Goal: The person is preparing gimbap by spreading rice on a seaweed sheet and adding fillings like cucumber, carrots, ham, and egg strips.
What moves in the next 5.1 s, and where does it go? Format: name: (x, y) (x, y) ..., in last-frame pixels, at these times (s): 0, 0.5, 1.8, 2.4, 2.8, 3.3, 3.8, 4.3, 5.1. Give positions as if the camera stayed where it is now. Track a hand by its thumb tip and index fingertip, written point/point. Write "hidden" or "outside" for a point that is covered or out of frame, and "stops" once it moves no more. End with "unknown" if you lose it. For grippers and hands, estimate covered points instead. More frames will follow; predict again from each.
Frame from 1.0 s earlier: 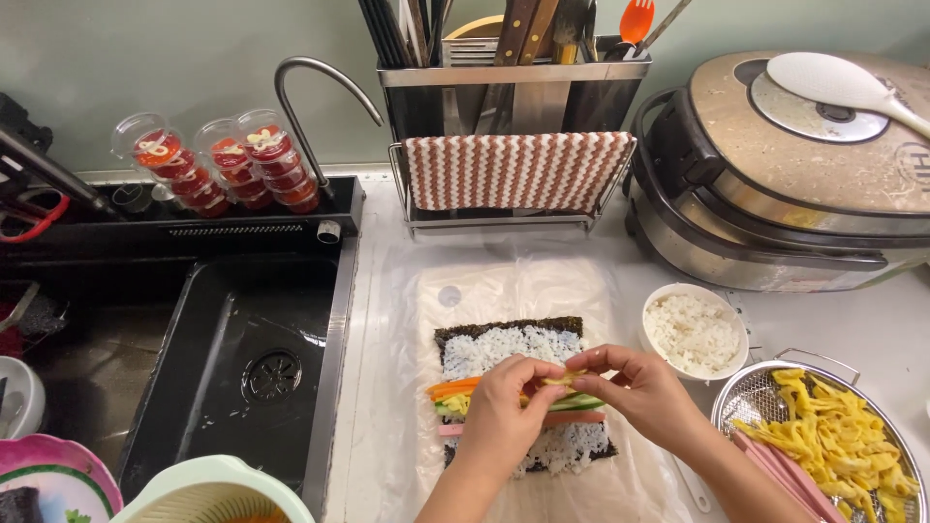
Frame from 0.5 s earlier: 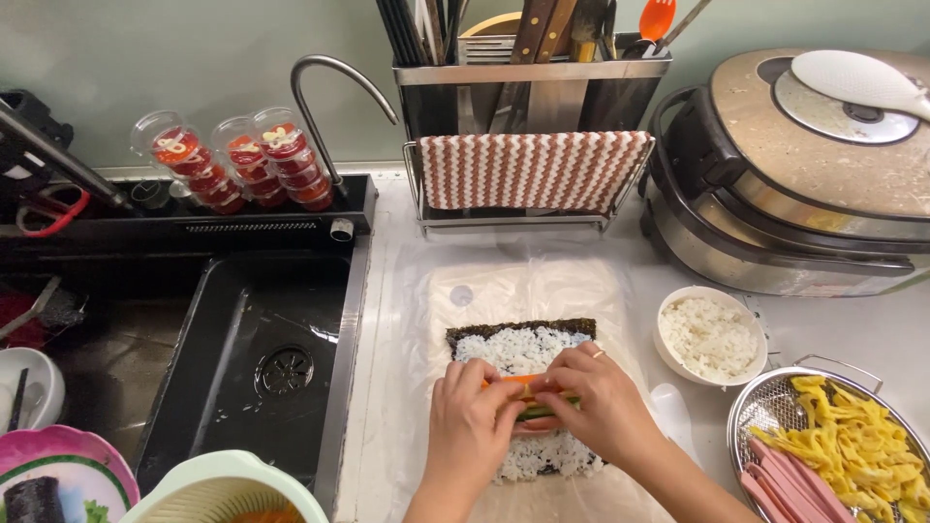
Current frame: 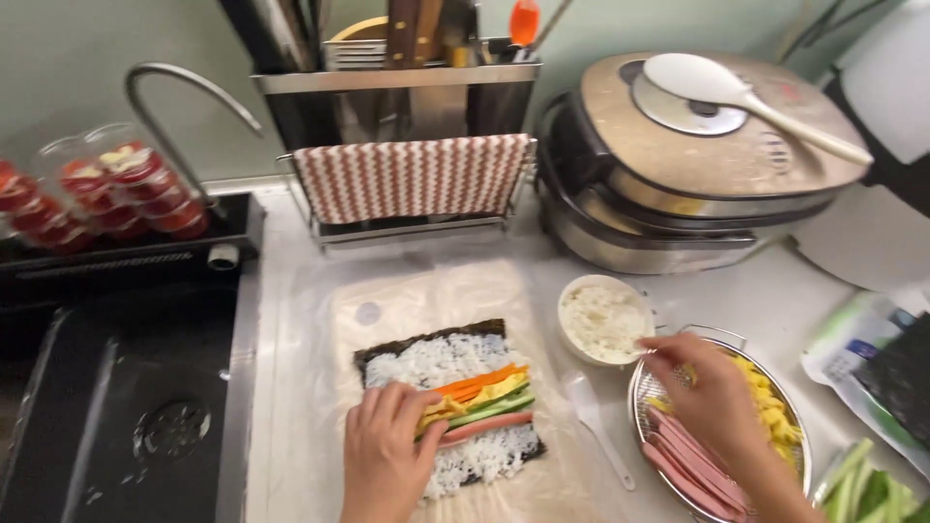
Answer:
yellow egg strip: hidden hidden (427, 382) (408, 412) (428, 413) stops
long yellow egg strip: hidden hidden hidden hidden hidden hidden hidden (732, 376) (714, 344)
left hand: (441, 424)/(436, 402) (435, 426)/(428, 399) (411, 389)/(409, 373) (386, 418)/(383, 402) (403, 427)/(394, 424) (444, 421)/(442, 407) (434, 424)/(428, 403) stops
right hand: (645, 362)/(639, 346) (715, 355)/(718, 361) (452, 385)/(454, 397) (433, 410)/(435, 415) (512, 370)/(507, 358) (728, 408)/(720, 401) (741, 389)/(727, 397) (731, 383)/(738, 375) (717, 336)/(705, 357)

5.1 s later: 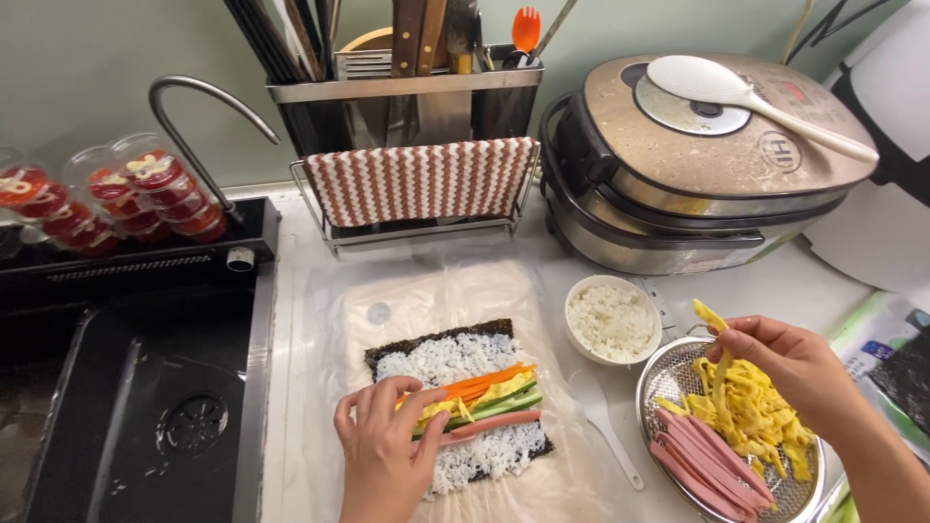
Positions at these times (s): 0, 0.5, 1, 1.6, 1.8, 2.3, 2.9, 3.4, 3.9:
seaweed sheet with rice and fillings: (458, 407) (458, 407) (458, 407) (458, 407) (458, 407) (458, 408) (451, 396) (449, 391) (449, 381)
long yellow egg strip: (719, 341) (496, 380) (488, 391) (489, 391) (489, 391) (489, 391) (489, 391) hidden hidden
left hand: (441, 413)/(441, 398) (503, 390)/(508, 368) (454, 406)/(453, 393) (439, 397)/(439, 377) (412, 462)/(414, 458) (481, 481)/(468, 475) (464, 448)/(459, 446) (443, 455)/(441, 376) (452, 413)/(442, 385)
right hand: (722, 333)/(710, 354) (517, 375)/(505, 381) (503, 392)/(499, 381) (513, 412)/(511, 389) (512, 477)/(508, 460) (505, 454)/(504, 462) (496, 439)/(481, 417) (514, 420)/(463, 367) (476, 404)/(464, 382)

